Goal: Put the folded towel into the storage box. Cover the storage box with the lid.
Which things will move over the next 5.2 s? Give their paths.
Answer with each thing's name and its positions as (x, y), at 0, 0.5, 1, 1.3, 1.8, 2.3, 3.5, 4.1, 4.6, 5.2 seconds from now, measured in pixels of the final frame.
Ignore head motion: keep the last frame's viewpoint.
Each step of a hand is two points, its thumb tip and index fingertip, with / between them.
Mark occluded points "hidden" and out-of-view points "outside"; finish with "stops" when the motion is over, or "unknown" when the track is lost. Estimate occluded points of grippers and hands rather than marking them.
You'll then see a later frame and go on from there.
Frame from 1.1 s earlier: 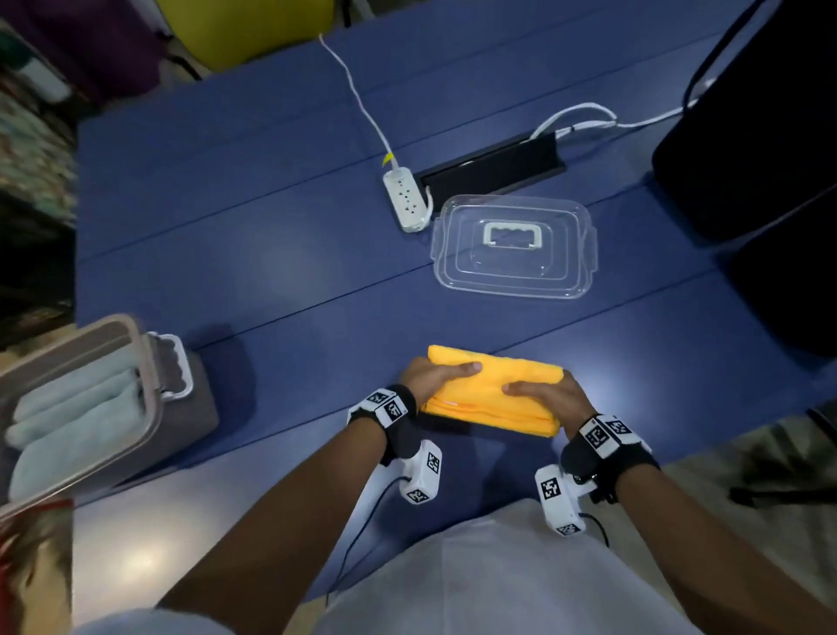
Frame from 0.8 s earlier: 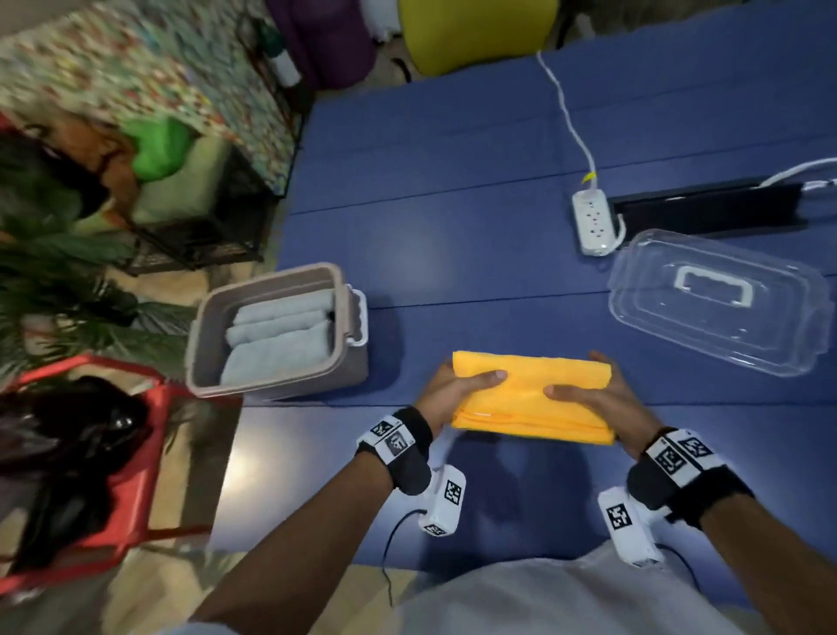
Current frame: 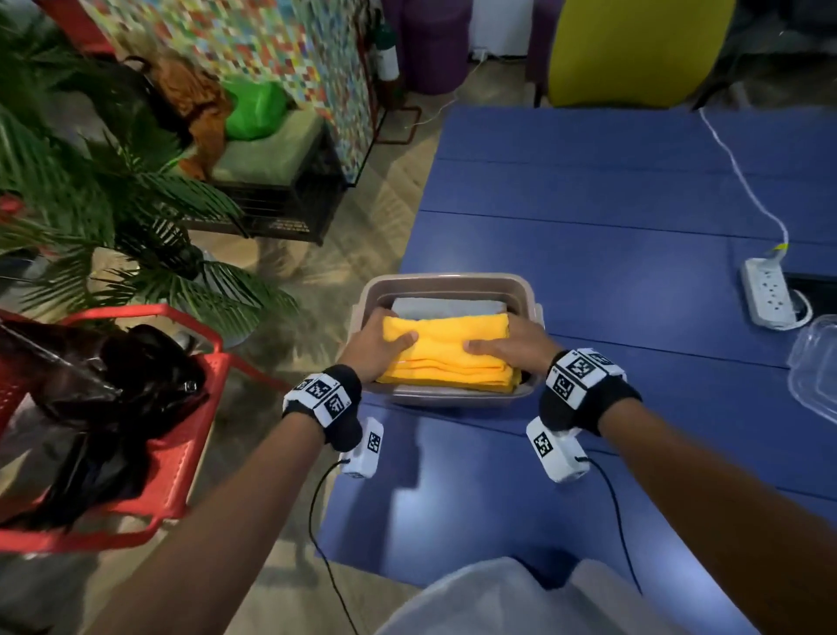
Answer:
folded yellow towel: (447, 348) (444, 349) (441, 262) (439, 282) (445, 295) (440, 290) (444, 303) (454, 299) stops
clear plastic lid with white handle: (817, 367) (817, 367) (817, 367) (817, 367) (817, 367) (817, 367) (817, 367) outside (783, 439) (625, 345)
left hand: (415, 333)/(397, 319) (415, 329)/(397, 324) (403, 278)/(409, 252) (397, 282)/(393, 269) (405, 304)/(400, 272) (418, 336)/(400, 328) (448, 368)/(448, 314) (715, 375)/(704, 341) (723, 426)/(753, 389) (619, 342)/(596, 339)
right hand: (462, 345)/(471, 326) (471, 354)/(473, 324) (479, 270)/(482, 251) (483, 281)/(482, 261) (486, 296)/(490, 269) (489, 341)/(497, 328) (484, 325)/(460, 303) (806, 408)/(813, 386) (800, 486)/(784, 464) (757, 371)/(779, 345)

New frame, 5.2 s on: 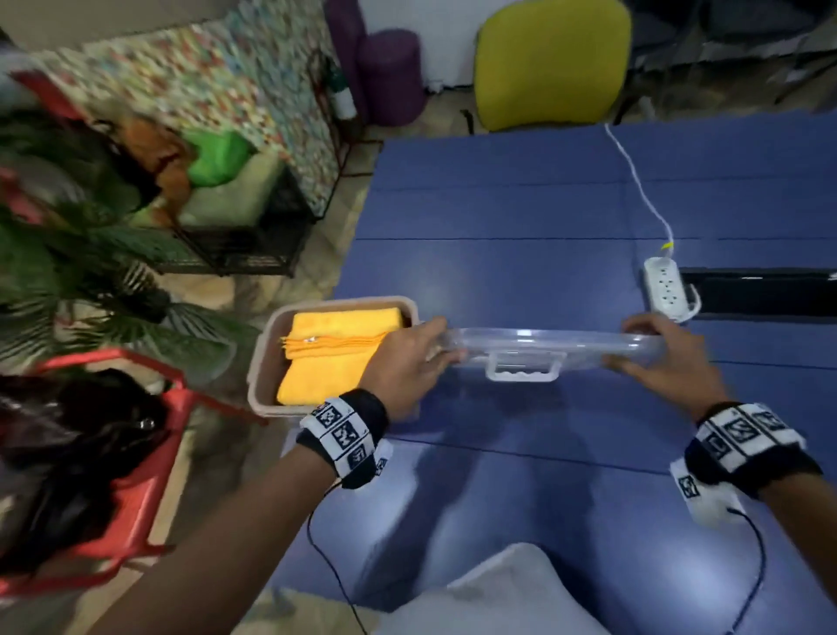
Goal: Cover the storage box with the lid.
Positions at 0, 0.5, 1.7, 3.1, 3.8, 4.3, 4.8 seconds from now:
clear plastic lid with white handle: (543, 350) (311, 317) (294, 363) (330, 321) stops
translucent storage box: (333, 356) (333, 356) (333, 356) (369, 336) stops
left hand: (461, 348)/(442, 347) (266, 279)/(262, 290) (278, 331)/(294, 353) (301, 296)/(303, 314) (310, 322)/(310, 314) (302, 316)/(298, 327) (302, 318)/(296, 315)
right hand: (601, 364)/(619, 338) (436, 276)/(436, 272) (395, 359)/(417, 366) (431, 319)/(450, 332) (429, 329)/(446, 337) (426, 323)/(465, 319) (427, 326)/(452, 337)

